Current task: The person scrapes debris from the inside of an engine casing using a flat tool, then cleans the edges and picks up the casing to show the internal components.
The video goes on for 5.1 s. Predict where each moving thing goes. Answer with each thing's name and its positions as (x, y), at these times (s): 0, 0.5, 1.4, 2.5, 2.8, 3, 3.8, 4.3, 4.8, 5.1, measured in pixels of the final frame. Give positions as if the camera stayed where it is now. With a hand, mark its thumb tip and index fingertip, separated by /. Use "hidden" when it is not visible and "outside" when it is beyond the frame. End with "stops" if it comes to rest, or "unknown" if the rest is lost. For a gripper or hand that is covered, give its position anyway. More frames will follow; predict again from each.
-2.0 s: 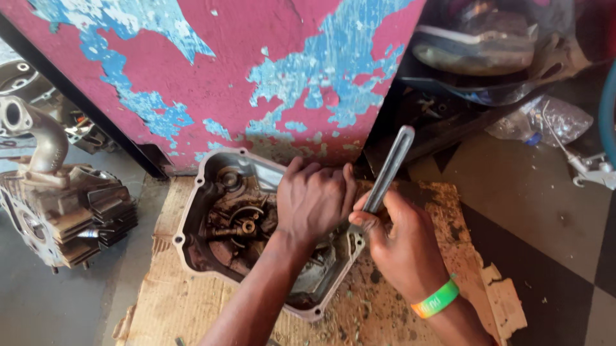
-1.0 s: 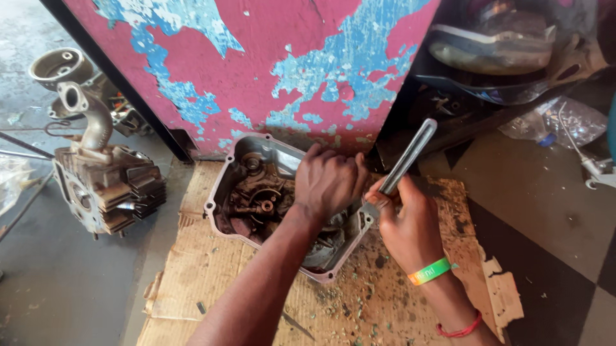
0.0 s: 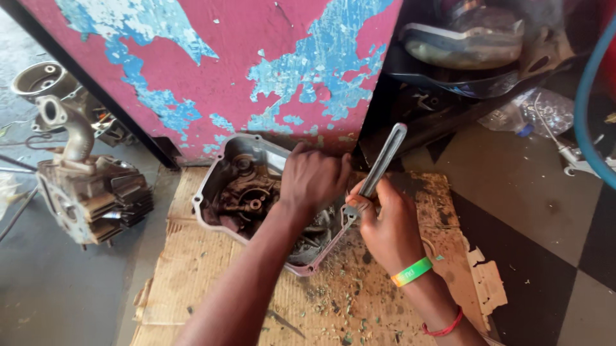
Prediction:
flat metal scraper: (374, 173) (384, 168) (386, 175) (389, 181) (390, 178) (389, 180) (402, 183) (392, 177) (386, 176) (387, 178)
left hand: (349, 156)/(328, 182) (345, 148)/(340, 173) (343, 150)/(339, 177) (347, 152)/(343, 175) (347, 151)/(342, 177) (346, 151)/(341, 174) (335, 152)/(334, 176) stops
right hand: (359, 199)/(357, 193) (357, 194)/(361, 189) (365, 203)/(365, 197) (365, 204)/(366, 202) (373, 205)/(365, 195) (377, 210)/(367, 198) (367, 212)/(373, 197) (358, 206)/(367, 195) (367, 206)/(367, 193) (370, 209)/(367, 196)

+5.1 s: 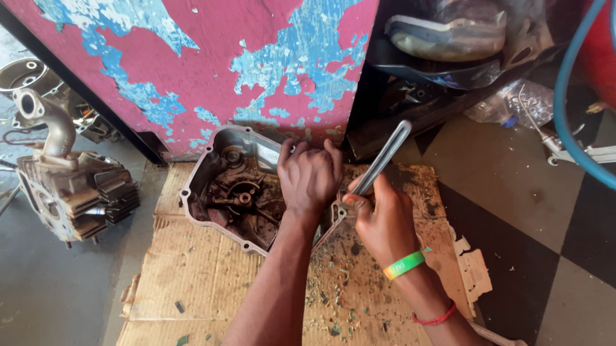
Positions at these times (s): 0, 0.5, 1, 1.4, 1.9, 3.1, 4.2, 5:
flat metal scraper: (377, 166) (372, 179) (372, 168) (364, 171) (372, 173) (381, 175) (366, 155) (369, 158)
right hand: (361, 198)/(358, 184) (365, 207)/(357, 191) (351, 198)/(357, 189) (341, 194)/(349, 184) (355, 201)/(354, 189) (359, 212)/(354, 201) (350, 188)/(348, 178) (347, 193)/(353, 182)

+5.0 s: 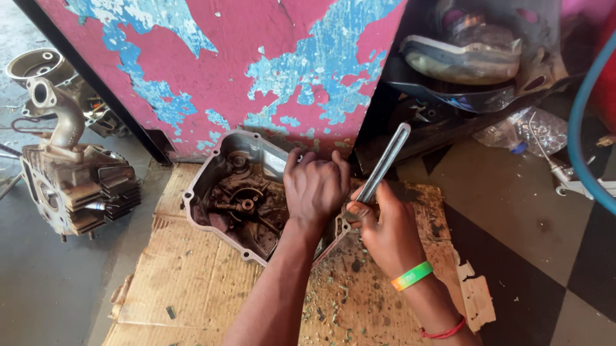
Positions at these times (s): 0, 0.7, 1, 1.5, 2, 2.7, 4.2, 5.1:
flat metal scraper: (378, 172) (376, 166) (380, 187) (381, 186) (395, 203) (404, 292) (417, 224) (382, 217)
open aluminium engine casing: (266, 203) (269, 198) (267, 199) (265, 205) (262, 208) (281, 226) (286, 202) (272, 212)
left hand: (337, 154)/(332, 178) (340, 151)/(334, 174) (338, 153)/(335, 177) (334, 151)/(329, 176) (331, 149)/(326, 174) (324, 301)/(307, 265) (322, 272)/(323, 256) (313, 266)/(318, 247)
right hand: (353, 205)/(360, 194) (353, 204)/(358, 198) (364, 221)/(360, 213) (354, 213)/(361, 207) (354, 225)/(357, 220) (379, 287)/(378, 290) (374, 238)/(377, 229) (353, 239)/(354, 230)

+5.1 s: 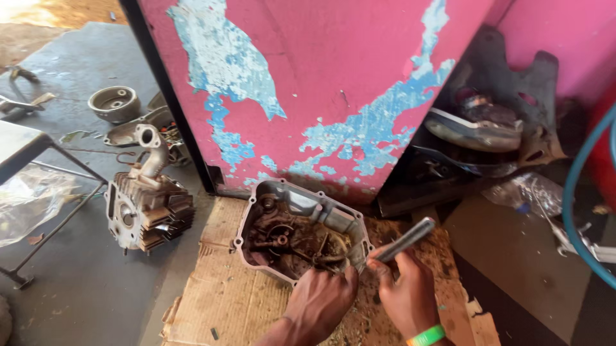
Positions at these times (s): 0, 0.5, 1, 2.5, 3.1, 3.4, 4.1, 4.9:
flat metal scraper: (398, 246) (395, 233) (416, 215) (396, 214) (398, 217) (395, 217) (398, 219) (399, 235)
open aluminium engine casing: (302, 236) (303, 225) (304, 222) (309, 226) (307, 228) (307, 230) (304, 219) (309, 226)
left hand: (338, 285)/(341, 269) (338, 275)/(338, 269) (333, 278)/(344, 266) (343, 275)/(350, 242) (342, 280)/(341, 278) (341, 286)/(341, 284) (339, 273)/(338, 274) (344, 283)/(344, 280)
right hand: (374, 263)/(375, 256) (377, 246)/(376, 238) (383, 231)/(384, 225) (379, 237)/(379, 231) (380, 239)/(380, 234) (380, 239)/(381, 234) (381, 244)/(379, 238) (381, 255)/(380, 247)

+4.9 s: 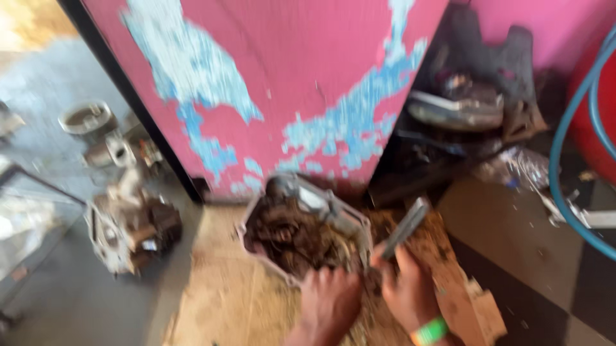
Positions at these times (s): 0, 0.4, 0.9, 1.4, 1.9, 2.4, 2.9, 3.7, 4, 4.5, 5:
flat metal scraper: (398, 236) (397, 227) (416, 222) (406, 216) (405, 215) (412, 216) (390, 233) (395, 220) (392, 232) (401, 225) (399, 226)
open aluminium engine casing: (306, 233) (302, 233) (300, 235) (298, 235) (298, 240) (295, 253) (296, 249) (305, 229) stops
left hand: (346, 290)/(345, 286) (344, 290)/(346, 284) (340, 283)/(340, 286) (338, 280)/(338, 287) (340, 285)/(341, 280) (341, 304)/(343, 266) (338, 299)/(341, 273) (339, 290)/(337, 297) (336, 289)/(335, 296) (336, 286)/(335, 291) (336, 284)/(336, 292)
right hand: (381, 258)/(379, 249) (379, 250)/(378, 243) (385, 245)/(389, 239) (377, 236)/(384, 228) (376, 237)/(383, 230) (379, 243)/(381, 235) (381, 256)/(373, 248) (376, 240)/(377, 234) (378, 252)/(374, 245) (379, 245)/(381, 239) (385, 248)/(380, 242)

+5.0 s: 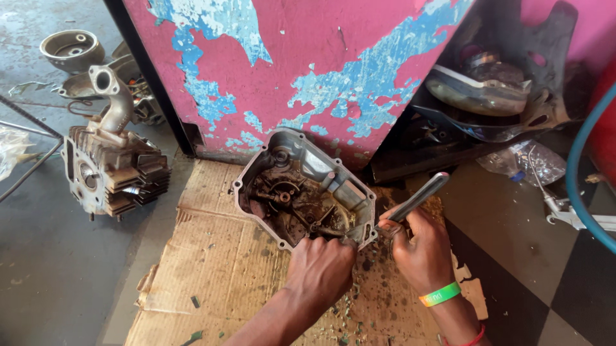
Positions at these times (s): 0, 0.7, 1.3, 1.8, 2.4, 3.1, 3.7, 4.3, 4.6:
flat metal scraper: (412, 203) (410, 206) (440, 207) (428, 208) (378, 219) (393, 218) (388, 219) (391, 216) (397, 211)
open aluminium engine casing: (305, 195) (305, 193) (297, 201) (298, 201) (298, 206) (294, 205) (298, 204) stops
left hand: (333, 257)/(332, 265) (332, 258)/(331, 264) (353, 253)/(339, 258) (227, 175)/(200, 177) (316, 274)/(304, 253) (316, 283)/(316, 261) (308, 256)/(315, 251) stops
right hand: (393, 225)/(388, 218) (395, 227)/(387, 219) (398, 224)/(398, 219) (386, 225)/(385, 220) (348, 252)/(349, 244) (359, 248)/(359, 240) (358, 249)/(359, 237) (356, 245)/(356, 237) (362, 240)/(363, 230)

